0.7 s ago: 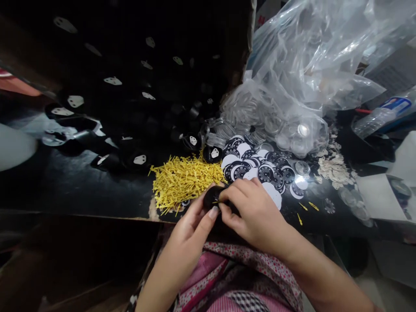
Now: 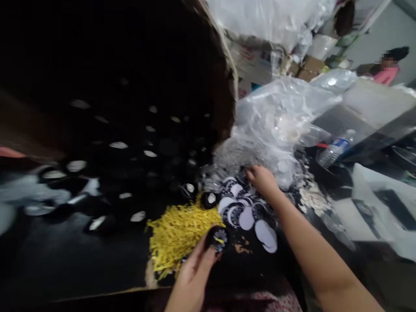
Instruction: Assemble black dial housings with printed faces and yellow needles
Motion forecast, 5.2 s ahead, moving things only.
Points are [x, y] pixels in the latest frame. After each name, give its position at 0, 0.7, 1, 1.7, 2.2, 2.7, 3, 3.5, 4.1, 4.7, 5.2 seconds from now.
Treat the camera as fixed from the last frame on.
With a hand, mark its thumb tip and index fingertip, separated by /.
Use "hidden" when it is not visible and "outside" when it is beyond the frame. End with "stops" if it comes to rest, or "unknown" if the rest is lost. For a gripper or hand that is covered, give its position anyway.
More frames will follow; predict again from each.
black dial housing with printed face: [217, 238] [197, 242] [183, 245] outside hidden hidden hidden hidden hidden hidden hidden
black dial housing: [100, 225] [100, 225] [100, 225] [100, 225] [94, 231] [204, 262] [205, 260] [213, 246] [221, 255] [187, 266] [202, 250]
printed dial face: hidden hidden hidden hidden hidden hidden [241, 213] [230, 241] [224, 255] [189, 267] [203, 250]

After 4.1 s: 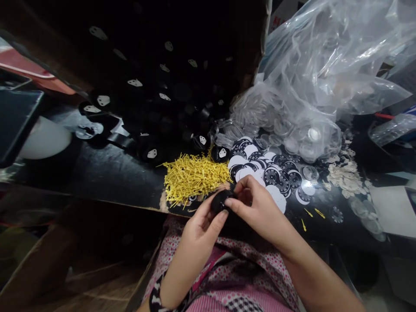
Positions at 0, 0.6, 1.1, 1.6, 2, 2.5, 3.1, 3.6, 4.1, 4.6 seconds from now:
black dial housing: [222, 202] [190, 202] [204, 193] [198, 195] [206, 192] [219, 197] [218, 195] [221, 192] [222, 190] [231, 190]
printed dial face: [224, 202] [190, 203] [204, 192] [199, 196] [207, 192] [220, 197] [219, 195] [225, 192] [225, 190] [234, 190]
yellow needle: hidden hidden [224, 193] [225, 195] [221, 201] [220, 203] [218, 197] [222, 194] [226, 191] hidden
clear plastic dial cover: hidden hidden hidden hidden hidden hidden hidden hidden [279, 139] [235, 189]
left hand: [226, 209]/[225, 191] [189, 201]/[191, 191] [202, 193]/[209, 184] [198, 196]/[210, 188] [209, 196]/[206, 178] [223, 202]/[220, 192] [220, 201]/[218, 186] [221, 199]/[219, 186] [219, 196]/[217, 183] [233, 187]/[236, 181]
right hand: [227, 201]/[235, 196] [217, 186]/[220, 187] [224, 193]/[226, 194] [227, 197]/[231, 200] [227, 200]/[228, 205] [230, 201]/[232, 210] [228, 203]/[226, 203] [236, 183]/[233, 186] [280, 143]/[274, 135] [245, 191]/[229, 181]

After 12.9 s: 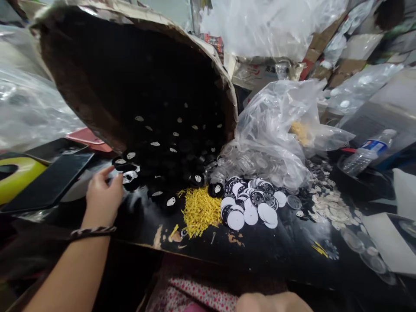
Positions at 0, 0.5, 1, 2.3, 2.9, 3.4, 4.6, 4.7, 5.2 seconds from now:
black dial housing: [171, 204] [171, 204] [171, 204] hidden [205, 214] [214, 217] [219, 229] [216, 237] [189, 207]
black dial housing: [120, 164] [124, 170] [155, 183] [143, 189] stops
printed dial face: hidden hidden hidden [248, 200] [235, 220] [220, 226] [223, 239] [223, 248] [195, 214]

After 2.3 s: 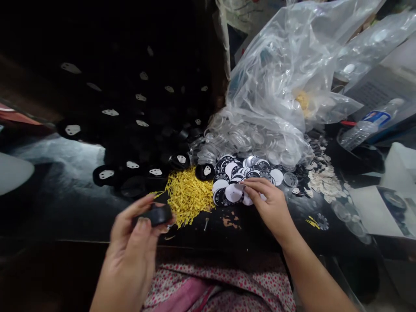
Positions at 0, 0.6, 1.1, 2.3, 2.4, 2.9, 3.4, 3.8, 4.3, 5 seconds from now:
black dial housing: hidden [195, 220] [209, 219] [215, 227] [212, 237] [168, 211] [179, 223] [175, 224] [199, 222] [207, 216]
printed dial face: [246, 183] [232, 207] [215, 217] [219, 227] [219, 237] [182, 204] [189, 220] [183, 222] [208, 221] [211, 217]
right hand: [244, 190]/[237, 186] [235, 207]/[229, 199] [224, 211]/[224, 208] [223, 225]/[229, 219] [223, 232]/[222, 223] [205, 208]/[209, 210] [215, 219]/[214, 221] [215, 222]/[217, 228] [217, 223]/[217, 232] [216, 220]/[213, 221]

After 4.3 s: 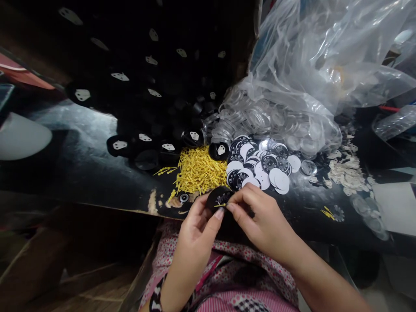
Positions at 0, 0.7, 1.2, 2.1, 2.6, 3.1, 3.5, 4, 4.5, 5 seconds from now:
black dial housing: [220, 199] [222, 197] [230, 201] [245, 209] [214, 224] hidden hidden hidden hidden hidden
black dial housing: [146, 160] [146, 160] [146, 160] [146, 160] [146, 160] [146, 160] [146, 166] [164, 182] [205, 202] [215, 196]
printed dial face: [221, 200] [224, 196] [231, 201] [246, 209] hidden hidden hidden hidden hidden hidden
printed dial face: hidden hidden hidden hidden hidden hidden hidden hidden [258, 177] [236, 199]
yellow needle: [220, 205] [225, 197] [233, 202] [248, 211] hidden hidden hidden hidden hidden hidden
clear plastic dial cover: hidden hidden [269, 144] [246, 208] [218, 221] hidden hidden hidden hidden hidden
right hand: [231, 203]/[231, 212] [230, 200]/[226, 201] [268, 155]/[260, 150] [249, 182]/[248, 199] [215, 197]/[221, 218] [216, 188]/[219, 190] [213, 196]/[214, 198] [308, 190]/[304, 190] [256, 181]/[257, 183] [238, 198]/[237, 187]

